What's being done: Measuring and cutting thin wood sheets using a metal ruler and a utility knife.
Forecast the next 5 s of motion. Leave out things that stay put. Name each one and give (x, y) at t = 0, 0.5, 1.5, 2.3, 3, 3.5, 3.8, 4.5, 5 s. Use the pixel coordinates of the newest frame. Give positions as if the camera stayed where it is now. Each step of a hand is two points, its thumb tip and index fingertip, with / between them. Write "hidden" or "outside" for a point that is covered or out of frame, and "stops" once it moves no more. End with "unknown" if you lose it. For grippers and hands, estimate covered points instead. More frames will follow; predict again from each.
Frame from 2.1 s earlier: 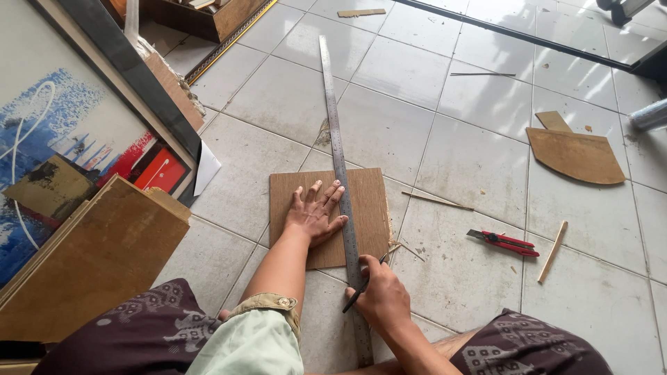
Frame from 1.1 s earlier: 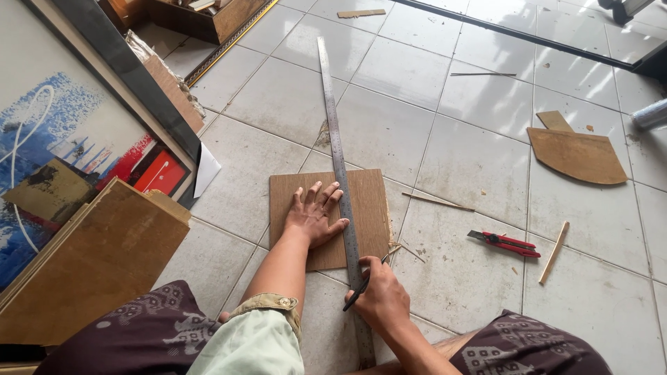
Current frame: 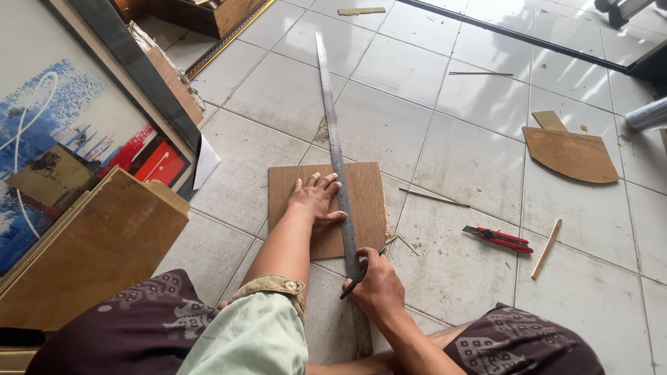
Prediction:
red utility knife: (499, 239) (499, 239) (427, 204) (352, 170) (358, 225) (364, 270) (371, 259) (351, 167) (363, 262)
black pen: (357, 278) (362, 272) (382, 260) stops
left hand: (346, 216)/(338, 183) (346, 240)/(339, 182) (351, 238)/(342, 183) (342, 228)/(344, 183) (344, 235)/(339, 186) (349, 241)/(339, 187) (346, 243)/(337, 180) (343, 229)/(344, 182) (343, 230)/(342, 183)
right hand: (351, 284)/(361, 253) (353, 283)/(361, 253) (420, 203)/(421, 206) (350, 179)/(357, 185) (353, 237)/(368, 241) (368, 282)/(375, 288) (377, 268)/(379, 280) (351, 177)/(355, 184) (367, 280)/(372, 284)

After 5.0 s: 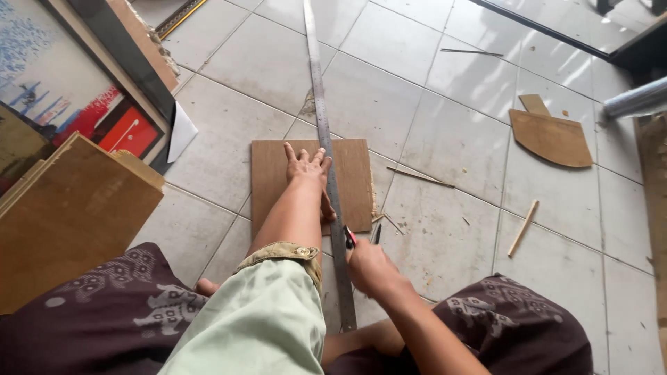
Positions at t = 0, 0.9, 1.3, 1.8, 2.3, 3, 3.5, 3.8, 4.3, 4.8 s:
long metal ruler: (327, 159) (327, 159) (327, 159) (327, 159) (329, 142) (329, 104) (335, 117) (335, 117) (335, 117) (345, 139)
rectangular plywood sheet: (311, 186) (311, 186) (311, 186) (311, 186) (311, 186) (311, 186) (311, 186) (311, 186) (311, 186) (288, 196)
narrow plywood strip: hidden (350, 175) (390, 160) (526, 132) (543, 129) stops
red utility knife: (350, 241) (372, 167) (421, 163) (538, 192) (341, 228) (365, 182) (332, 145) (335, 170) (342, 256) (400, 225)
left hand: (328, 208)/(327, 159) (333, 204)/(328, 154) (331, 206)/(330, 155) (428, 223)/(420, 191) (320, 201)/(312, 171) (323, 237)/(314, 189) (323, 234)/(319, 190) (322, 233)/(318, 192) (324, 229)/(314, 187) (284, 234)/(282, 194)
right hand: (352, 257)/(356, 261) (357, 179)/(367, 187) (403, 168)/(406, 180) (543, 166)/(540, 172) (336, 250)/(349, 242) (362, 191)/(360, 191) (335, 153)/(341, 155) (337, 180)/(341, 181) (347, 269)/(353, 268) (386, 243)/(402, 243)

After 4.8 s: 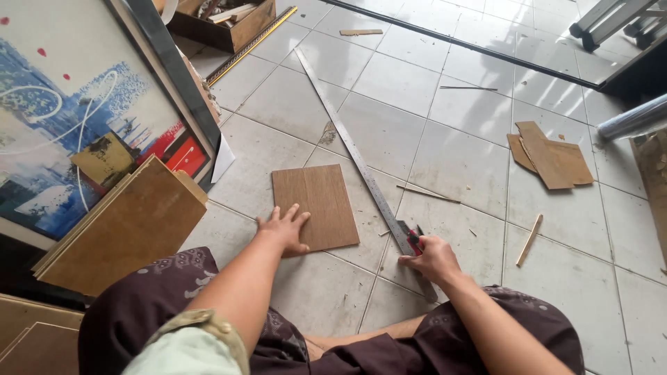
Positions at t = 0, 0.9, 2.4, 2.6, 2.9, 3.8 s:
long metal ruler: (362, 167) (407, 149) (455, 224) (456, 230) (454, 241) (451, 241)
rectangular plywood sheet: (315, 207) (320, 196) (326, 193) stops
red utility knife: (414, 241) (533, 207) (498, 197) (504, 207) (498, 215) (477, 198)
left hand: (308, 250)/(306, 215) (324, 228)/(317, 223) (334, 229)/(312, 205) (335, 229)/(305, 206) (303, 202)/(265, 208) (286, 205)/(270, 212)
right hand: (401, 257)/(416, 257) (508, 238)/(502, 233) (506, 230)/(498, 233) (516, 240)/(506, 232) (509, 252)/(502, 241) (508, 260)/(508, 252)

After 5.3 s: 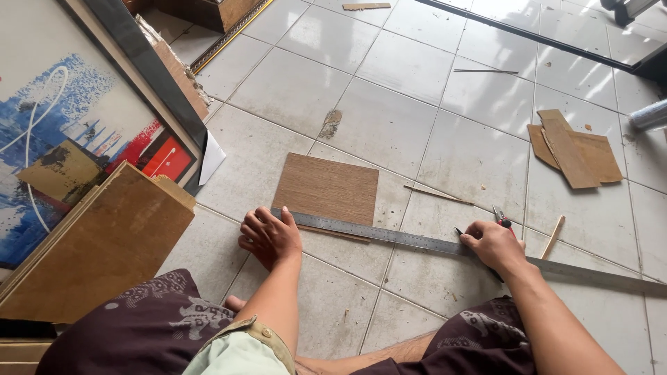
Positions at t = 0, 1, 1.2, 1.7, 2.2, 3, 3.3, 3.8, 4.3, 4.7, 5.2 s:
long metal ruler: (464, 250) (469, 235) (469, 236) (471, 237) (469, 241) (470, 249) (466, 248) (465, 244) (464, 242) (463, 242) (464, 237)
black pen: (475, 251) (506, 199) (532, 193) (417, 236) (412, 230) (388, 234) (380, 231) (380, 228) (408, 204) (417, 195) (394, 229)
left hand: (284, 210)/(268, 216) (285, 206)/(270, 214) (284, 205)/(268, 215) (283, 209)/(268, 215) (284, 209)/(269, 214) (283, 208)/(269, 214) (282, 208)/(269, 215) (283, 208)/(269, 214) (284, 208)/(270, 214) (283, 208)/(269, 215) (312, 209)/(295, 201)
right hand: (466, 237)/(465, 237) (508, 198)/(509, 198) (538, 191)/(534, 190) (409, 251)/(409, 226) (411, 234)/(413, 224) (378, 247)/(384, 226) (374, 237)/(376, 224) (380, 233)/(373, 219) (401, 201)/(397, 186) (411, 197)/(407, 196) (386, 223)/(381, 206)

